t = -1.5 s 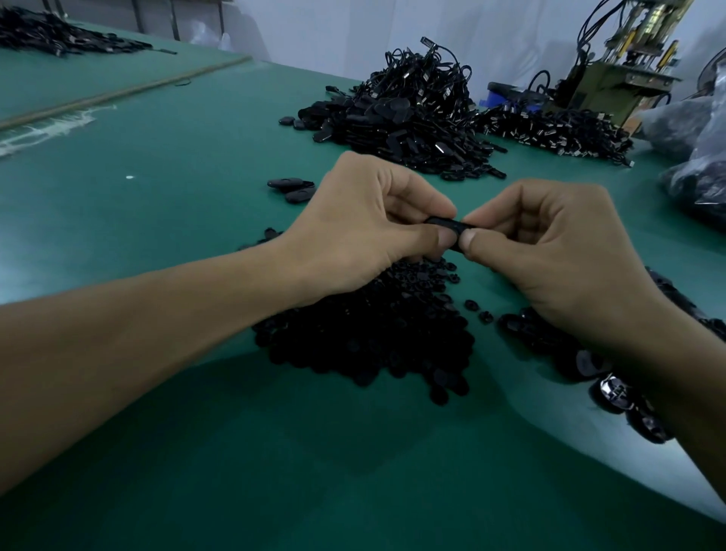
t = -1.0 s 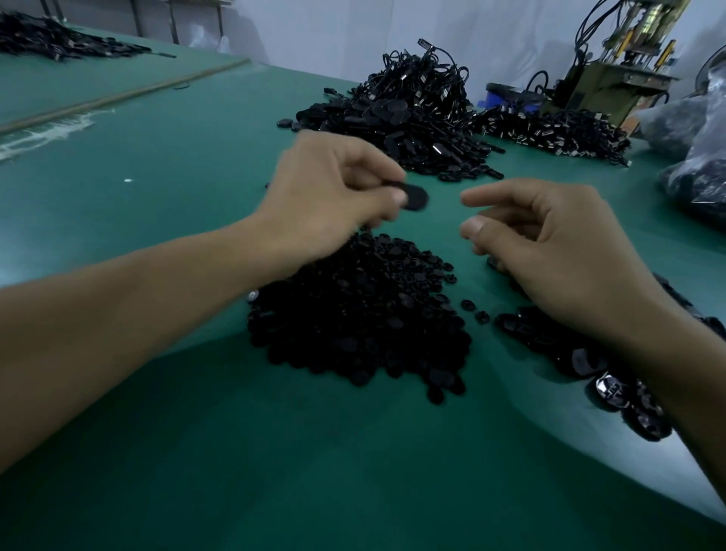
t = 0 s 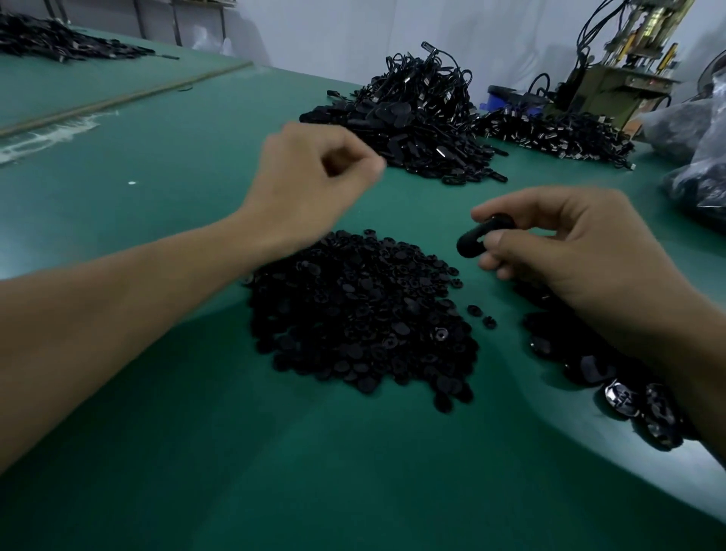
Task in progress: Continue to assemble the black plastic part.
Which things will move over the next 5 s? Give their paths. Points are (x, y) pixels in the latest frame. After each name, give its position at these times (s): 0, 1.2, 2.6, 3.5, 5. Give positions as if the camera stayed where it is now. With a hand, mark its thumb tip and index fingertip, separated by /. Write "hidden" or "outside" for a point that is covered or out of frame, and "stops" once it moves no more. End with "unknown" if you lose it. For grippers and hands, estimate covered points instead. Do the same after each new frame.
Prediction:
black oval plastic plate: (484, 234) (424, 201) (448, 223) (460, 229) (448, 234)
left hand: (376, 162)/(378, 173) (429, 212)/(433, 200) (430, 224)/(433, 210) (449, 242)/(464, 220) (442, 247)/(446, 222)
right hand: (482, 239)/(471, 216) (446, 266)/(447, 259) (461, 222)/(453, 212) (461, 235)/(507, 224) (450, 238)/(462, 238)

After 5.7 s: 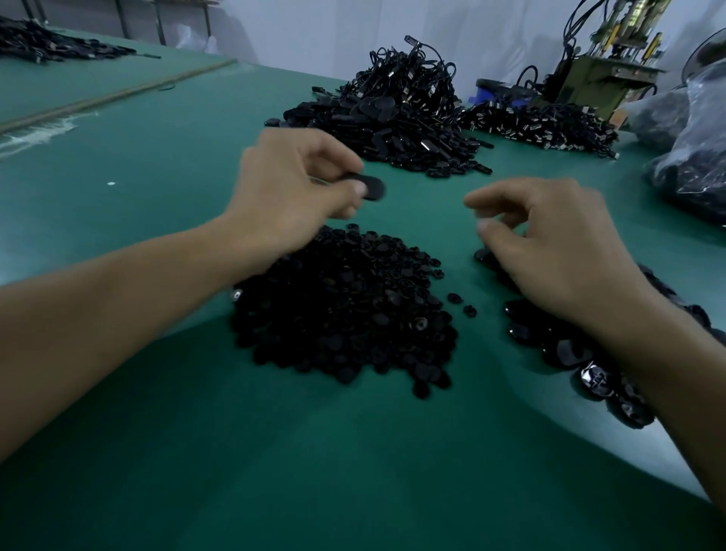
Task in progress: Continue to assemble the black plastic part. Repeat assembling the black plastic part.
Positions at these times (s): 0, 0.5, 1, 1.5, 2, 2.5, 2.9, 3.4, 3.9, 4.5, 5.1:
black oval plastic plate: (364, 186) (284, 182) (283, 183) (271, 184) stops
black oval plastic plate: hidden hidden hidden (478, 204) (441, 215) (416, 205) (400, 197) (403, 196) (412, 205) (423, 215) (436, 215)
small black plastic disc: hidden hidden hidden hidden hidden hidden hidden (441, 233) (438, 217) hidden hidden
left hand: (359, 192)/(358, 174) (284, 177)/(278, 164) (266, 177)/(282, 175) (406, 204)/(419, 193) (426, 212)/(422, 217) (404, 201)/(404, 198) (387, 194)/(392, 192) (388, 191)/(392, 197) (395, 212)/(407, 197) (418, 227)/(433, 204) (423, 228)/(439, 207)
right hand: (480, 218)/(458, 200) (497, 241)/(500, 255) (493, 251)/(489, 248) (483, 199)/(472, 204) (441, 220)/(444, 202) (443, 226)/(438, 214) (417, 272)/(409, 270) (439, 231)/(424, 221) (435, 223)/(428, 213) (431, 219)/(433, 204) (439, 223)/(471, 213)

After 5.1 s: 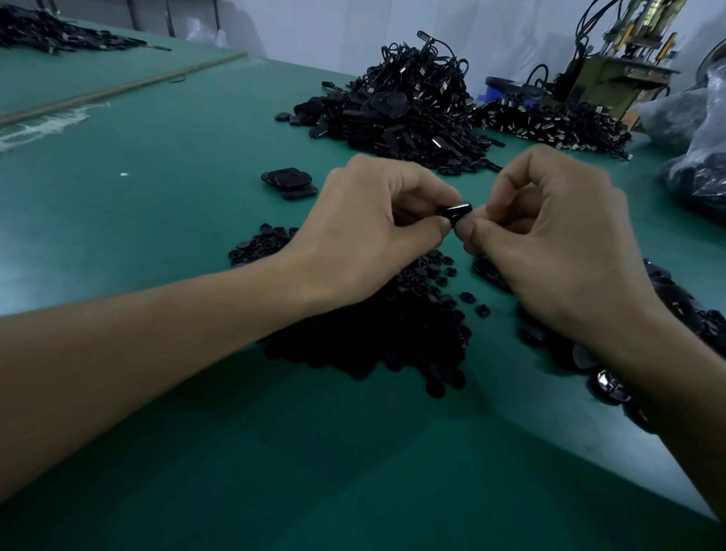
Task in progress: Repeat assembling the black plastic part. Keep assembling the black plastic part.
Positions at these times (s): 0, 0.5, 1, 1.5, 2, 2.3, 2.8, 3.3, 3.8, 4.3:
black oval plastic plate: (453, 212) (452, 216) (429, 216) (441, 220) (422, 223) (411, 208) (431, 214) (433, 218) (436, 225) (298, 161)
left hand: (439, 225)/(456, 204) (436, 223)/(459, 208) (420, 222)/(442, 206) (432, 223)/(455, 207) (421, 229)/(431, 213) (406, 211)/(415, 199) (431, 226)/(435, 204) (431, 231)/(429, 222) (438, 231)/(429, 224) (293, 163)/(297, 149)
right hand: (455, 221)/(491, 210) (455, 226)/(495, 227) (429, 235)/(457, 224) (456, 222)/(488, 219) (434, 242)/(457, 215) (424, 241)/(428, 199) (445, 223)/(441, 208) (440, 228)/(438, 220) (444, 231)/(441, 226) (475, 274)/(478, 270)

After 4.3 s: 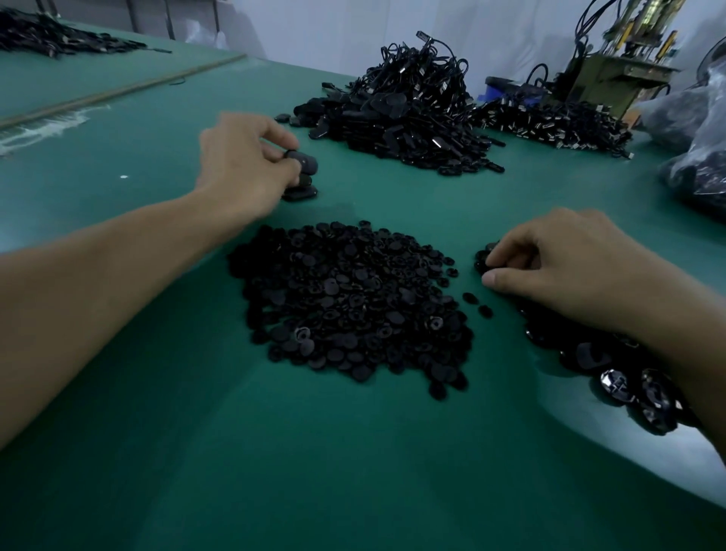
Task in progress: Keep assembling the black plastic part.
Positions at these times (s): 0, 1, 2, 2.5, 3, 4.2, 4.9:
black oval plastic plate: (298, 162) (277, 177) stops
black oval plastic plate: hidden (452, 227) (412, 204) (415, 207) (422, 207) (433, 209) (439, 212)
left hand: (293, 164)/(297, 150) (434, 226)/(438, 219) (420, 184)/(420, 192) (408, 200)/(403, 190) (406, 215)/(414, 199) (436, 217)/(443, 200) (434, 226)/(432, 200)
right hand: (476, 275)/(479, 270) (460, 231)/(463, 207) (437, 270)/(437, 272) (446, 251)/(446, 266) (455, 221)/(450, 212) (443, 221)/(466, 220) (448, 221)/(449, 214)

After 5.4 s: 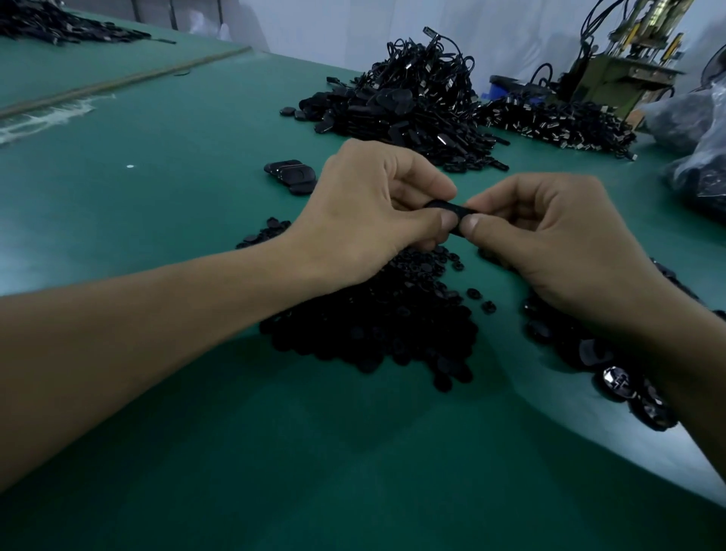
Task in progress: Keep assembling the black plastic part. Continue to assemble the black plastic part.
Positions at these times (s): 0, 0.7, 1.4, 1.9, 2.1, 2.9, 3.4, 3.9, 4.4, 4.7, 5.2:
black oval plastic plate: (453, 214) (330, 142) (297, 172) (286, 163) stops
black oval plastic plate: hidden hidden (504, 214) (459, 221) (455, 216) (419, 193) (427, 204) (446, 205) (451, 208) (454, 211) (439, 215)
small black plastic disc: hidden hidden hidden hidden hidden hidden (473, 239) (464, 208) hidden hidden hidden
left hand: (446, 224)/(447, 202) (320, 152)/(326, 129) (309, 168)/(306, 156) (448, 197)/(444, 194) (439, 211)/(440, 203) (405, 194)/(414, 179) (413, 207)/(425, 191) (430, 218)/(444, 193) (440, 223)/(457, 197) (440, 225)/(461, 203) (434, 220)/(455, 207)
right hand: (456, 219)/(461, 220) (498, 237)/(492, 222) (519, 202)/(512, 216) (470, 217)/(461, 197) (468, 214)/(480, 199) (456, 248)/(450, 261) (476, 227)/(463, 225) (464, 210)/(455, 196) (462, 213)/(498, 188) (460, 220)/(492, 197) (452, 225)/(491, 218)

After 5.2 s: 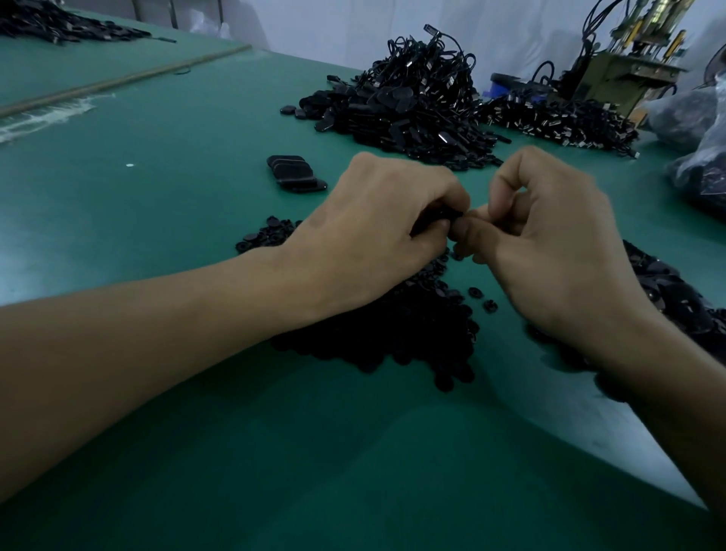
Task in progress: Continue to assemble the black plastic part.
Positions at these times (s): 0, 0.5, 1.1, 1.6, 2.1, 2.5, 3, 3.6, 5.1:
black oval plastic plate: (440, 214) (432, 205) (428, 198) (431, 183) (418, 187) (453, 199) (449, 209) (452, 212) (450, 216)
left hand: (434, 219)/(456, 205) (434, 204)/(450, 193) (427, 195)/(439, 188) (429, 184)/(439, 170) (418, 191)/(427, 183) (440, 211)/(447, 186) (445, 221)/(451, 204) (449, 224)/(445, 205) (439, 218)/(435, 205)
right hand: (453, 223)/(492, 217) (458, 222)/(491, 205) (439, 233)/(482, 202) (455, 219)/(499, 189) (444, 238)/(468, 211) (450, 216)/(454, 197) (457, 217)/(458, 201) (456, 221)/(465, 215) (467, 204)/(449, 183)

